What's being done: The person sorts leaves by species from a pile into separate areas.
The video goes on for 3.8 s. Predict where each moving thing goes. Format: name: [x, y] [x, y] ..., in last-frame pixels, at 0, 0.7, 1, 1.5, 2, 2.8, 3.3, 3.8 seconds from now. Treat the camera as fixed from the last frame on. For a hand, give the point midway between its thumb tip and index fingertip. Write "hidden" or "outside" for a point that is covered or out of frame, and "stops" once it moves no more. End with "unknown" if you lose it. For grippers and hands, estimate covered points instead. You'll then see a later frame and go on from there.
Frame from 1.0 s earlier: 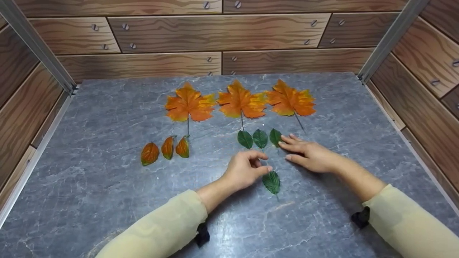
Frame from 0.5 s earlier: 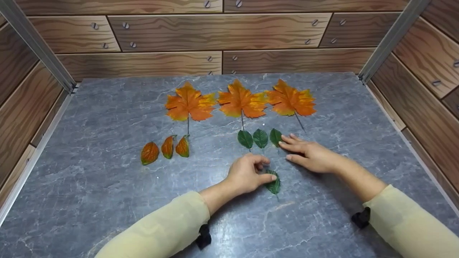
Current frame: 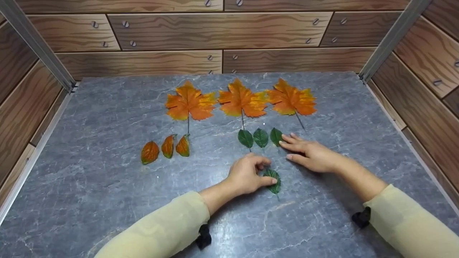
small green oval leaf: [273, 181] [271, 181] [271, 182] [270, 181] [271, 180] [271, 179] [255, 154] [230, 139]
left hand: [279, 175] [278, 179] [279, 179] [277, 180] [277, 180] [280, 178] [263, 150] [238, 136]

